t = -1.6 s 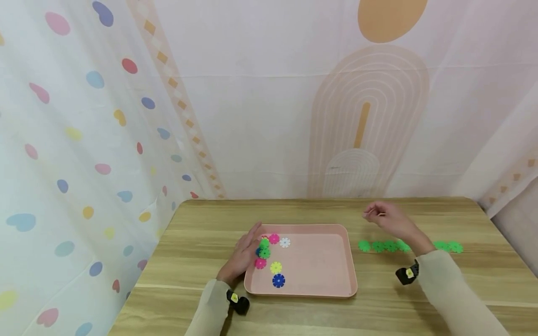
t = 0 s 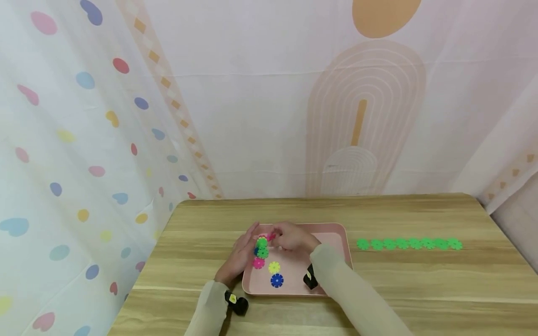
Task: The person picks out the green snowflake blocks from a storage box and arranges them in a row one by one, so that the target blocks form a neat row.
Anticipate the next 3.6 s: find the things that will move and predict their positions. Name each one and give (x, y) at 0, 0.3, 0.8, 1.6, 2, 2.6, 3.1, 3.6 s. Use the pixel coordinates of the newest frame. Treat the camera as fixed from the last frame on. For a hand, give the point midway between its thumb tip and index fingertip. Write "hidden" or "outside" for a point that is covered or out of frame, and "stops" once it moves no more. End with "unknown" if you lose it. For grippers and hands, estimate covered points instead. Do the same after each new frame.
right hand: (257, 240) (253, 241) (250, 242) (245, 245) (248, 246) (252, 246) (254, 248) unknown

